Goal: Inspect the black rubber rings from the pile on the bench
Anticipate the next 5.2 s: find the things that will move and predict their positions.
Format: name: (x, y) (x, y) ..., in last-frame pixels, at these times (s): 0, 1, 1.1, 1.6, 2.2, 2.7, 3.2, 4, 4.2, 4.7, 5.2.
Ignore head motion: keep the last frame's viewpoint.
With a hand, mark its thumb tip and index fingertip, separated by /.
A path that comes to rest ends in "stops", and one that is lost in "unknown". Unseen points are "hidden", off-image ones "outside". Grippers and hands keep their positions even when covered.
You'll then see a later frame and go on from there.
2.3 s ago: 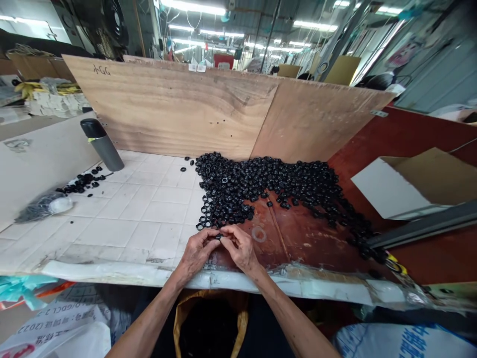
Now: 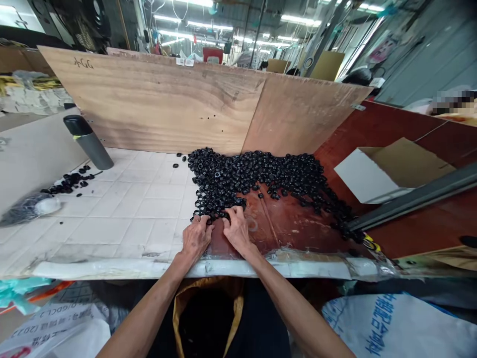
right hand: (228, 220)/(225, 210) (216, 230)/(216, 227) (216, 230)/(213, 222) (217, 227)/(215, 223) (216, 226)/(215, 230) (218, 227)/(215, 225) (218, 226)/(211, 223) (217, 227)/(216, 222) (219, 225)/(215, 220) (219, 225)/(221, 234) (217, 230)/(216, 231)

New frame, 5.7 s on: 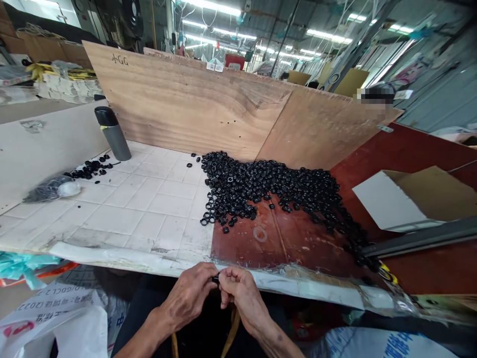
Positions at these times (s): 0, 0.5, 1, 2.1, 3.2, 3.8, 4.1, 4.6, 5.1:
small stack of black rubber rings: hidden hidden (213, 229) (218, 230) (218, 230) (215, 279) hidden hidden hidden
small stack of black rubber rings: hidden hidden hidden hidden hidden hidden (227, 222) (227, 227) (224, 234)
left hand: (210, 284)/(223, 278) (205, 227)/(203, 220) (212, 235)/(217, 228) (217, 235)/(218, 230) (216, 235)/(219, 230) (213, 280)/(216, 276) (221, 223)/(225, 219) (225, 229)/(221, 230) (217, 241)/(221, 231)
right hand: (218, 275)/(219, 284) (225, 231)/(224, 228) (220, 232)/(217, 229) (221, 233)/(218, 229) (221, 235)/(221, 236) (217, 262)/(221, 274) (234, 228)/(230, 220) (233, 227)/(230, 225) (232, 229)/(231, 224)

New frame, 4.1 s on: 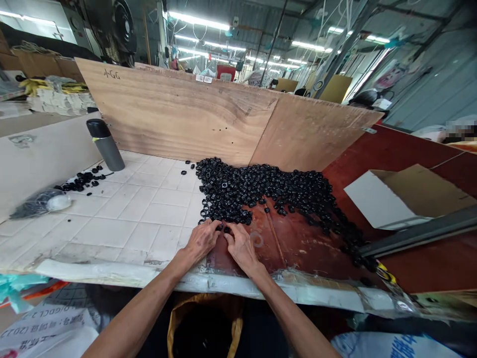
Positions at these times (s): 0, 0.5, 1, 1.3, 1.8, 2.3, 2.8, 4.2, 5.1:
small stack of black rubber rings: (223, 229) (223, 233) (220, 240) (216, 241) (219, 239) (218, 240) (216, 236) (212, 290) hidden
left hand: (216, 230)/(221, 225) (221, 236)/(217, 237) (213, 249)/(216, 238) (214, 246)/(215, 234) (217, 243)/(220, 236) (218, 244)/(220, 237) (214, 240)/(215, 232) (212, 299)/(213, 289) (221, 236)/(223, 230)
right hand: (230, 234)/(225, 226) (228, 234)/(225, 231) (228, 236)/(226, 230) (221, 242)/(219, 237) (221, 240)/(222, 230) (223, 237)/(222, 247) (220, 243)/(220, 244) (216, 295)/(219, 295) (246, 254)/(239, 251)

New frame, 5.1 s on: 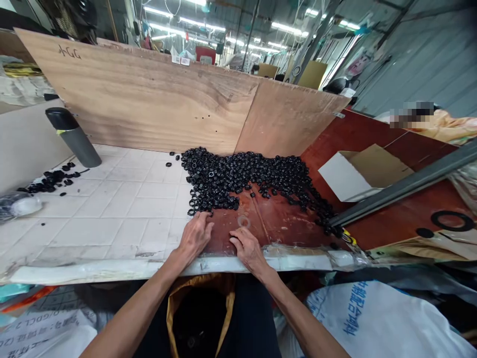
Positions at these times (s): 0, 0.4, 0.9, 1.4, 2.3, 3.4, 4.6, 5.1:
small stack of black rubber rings: hidden (227, 228) (210, 221) (213, 222) (214, 223) (212, 249) hidden hidden
small heap of black rubber rings: hidden hidden hidden hidden hidden hidden (214, 210) (214, 220)
left hand: (210, 224)/(211, 218) (210, 223)/(211, 222) (211, 227)/(210, 219) (213, 225)/(216, 220) (213, 225)/(215, 221) (207, 253)/(216, 248) (222, 234)/(215, 206) (202, 247)/(197, 238)
right hand: (234, 237)/(228, 235) (227, 229)/(225, 225) (216, 224)/(214, 221) (218, 224)/(216, 222) (219, 220)/(218, 232) (214, 245)/(211, 251) (215, 213)/(217, 201) (230, 241)/(228, 234)

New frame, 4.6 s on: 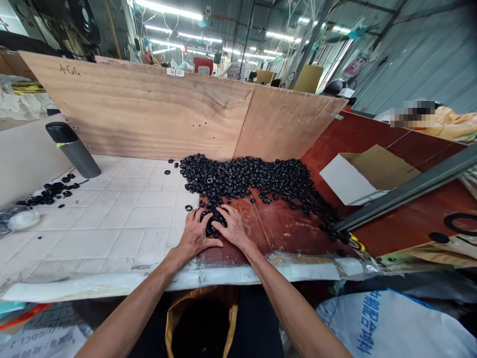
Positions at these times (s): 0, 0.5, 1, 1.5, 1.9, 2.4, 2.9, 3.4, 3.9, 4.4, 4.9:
small heap of black rubber rings: (213, 219) (212, 229) stops
left hand: (221, 243)/(214, 214) (200, 259)/(195, 248) (199, 256)/(202, 249) (209, 253)/(210, 250) (212, 256)/(216, 250) (211, 257)/(212, 253) (209, 256)/(210, 251) (209, 255)/(210, 250) (206, 253)/(206, 248) (207, 262)/(209, 255) (205, 261)/(202, 254)
right hand: (214, 222)/(216, 209) (229, 251)/(227, 244) (220, 251)/(216, 248) (220, 253)/(215, 249) (218, 253)/(216, 252) (214, 250)/(212, 249) (213, 249)/(213, 260) (214, 242)/(211, 253) (210, 249)/(209, 252) (211, 259)/(209, 254) (215, 249)/(214, 245)

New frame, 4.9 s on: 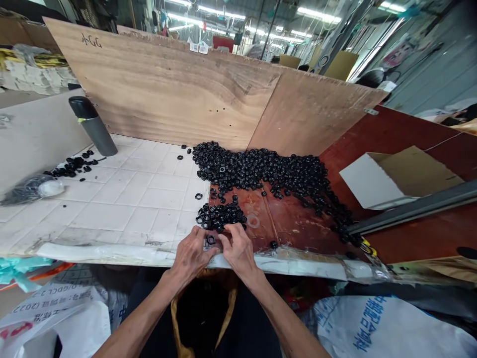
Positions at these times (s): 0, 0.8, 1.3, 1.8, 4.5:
left hand: (213, 245)/(211, 238) (212, 235)/(214, 224) (215, 239)/(213, 233) (216, 240)/(214, 233) unknown
right hand: (224, 235)/(223, 230) (220, 236)/(221, 237) (219, 237)/(220, 231) (218, 238)/(217, 234) (214, 247)/(213, 249)

